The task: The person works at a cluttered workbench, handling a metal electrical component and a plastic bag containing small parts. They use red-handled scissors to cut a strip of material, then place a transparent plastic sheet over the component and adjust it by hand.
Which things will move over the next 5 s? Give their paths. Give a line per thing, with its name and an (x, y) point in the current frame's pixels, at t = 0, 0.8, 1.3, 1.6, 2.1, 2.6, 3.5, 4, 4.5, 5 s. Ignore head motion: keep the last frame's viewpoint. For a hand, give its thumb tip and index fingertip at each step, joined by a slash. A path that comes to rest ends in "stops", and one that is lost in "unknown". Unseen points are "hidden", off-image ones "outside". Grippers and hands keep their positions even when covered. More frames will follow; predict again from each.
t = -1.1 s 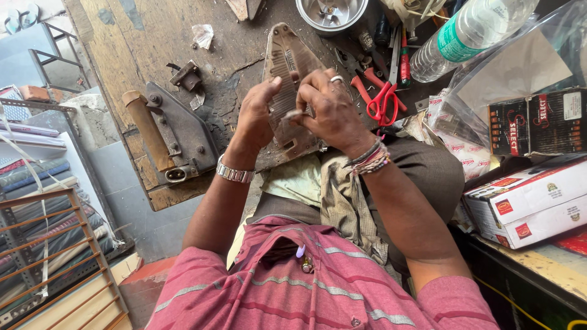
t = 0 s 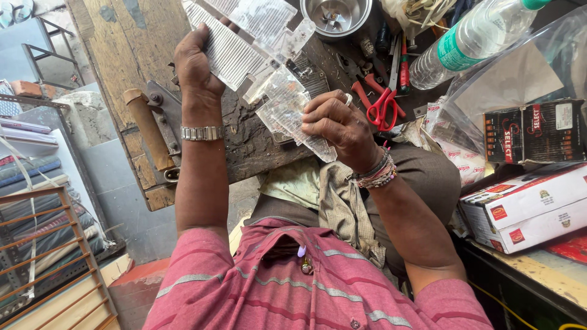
large ribbed mica sheets: (246, 39) (199, 33) (260, 44) (298, 58) (305, 61) (307, 93) (238, 34) stops
small transparent mica sheet: (295, 112) (347, 91) (325, 74) (329, 74) (336, 73) (335, 70) (334, 67) (320, 85) (312, 82) (315, 82)
left hand: (200, 25)/(215, 19) (153, 21)/(159, 11) (215, 19)/(224, 11) (282, 44)/(290, 46) (274, 56)/(292, 30) (271, 67)/(273, 44) (227, 50)/(217, 38) (247, 81)/(248, 77) (293, 100)/(280, 65) (299, 111)/(301, 87)
right hand: (307, 132)/(307, 130) (325, 86)/(335, 72) (315, 94)/(333, 61) (301, 110)/(299, 102) (316, 74)/(317, 65) (322, 74)/(329, 52) (333, 71)/(339, 64) (323, 82)/(331, 66) (319, 84)/(323, 69) (320, 86)/(325, 66)

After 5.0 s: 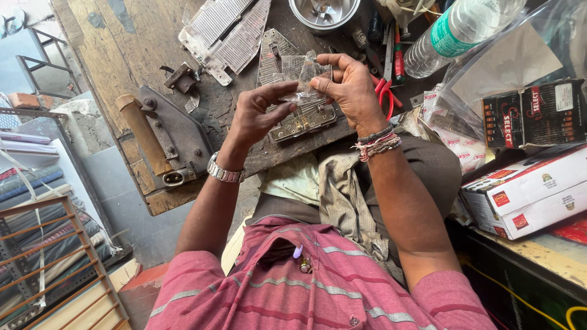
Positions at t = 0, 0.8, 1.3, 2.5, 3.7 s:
left hand: (294, 108)/(295, 83) (273, 83)/(281, 74) (269, 78)/(287, 72) (286, 91)/(292, 88) (281, 93)/(264, 55)
right hand: (314, 81)/(318, 60) (309, 83)/(314, 62) (309, 85)/(314, 67) (305, 87)/(310, 72) (310, 80)/(321, 50)

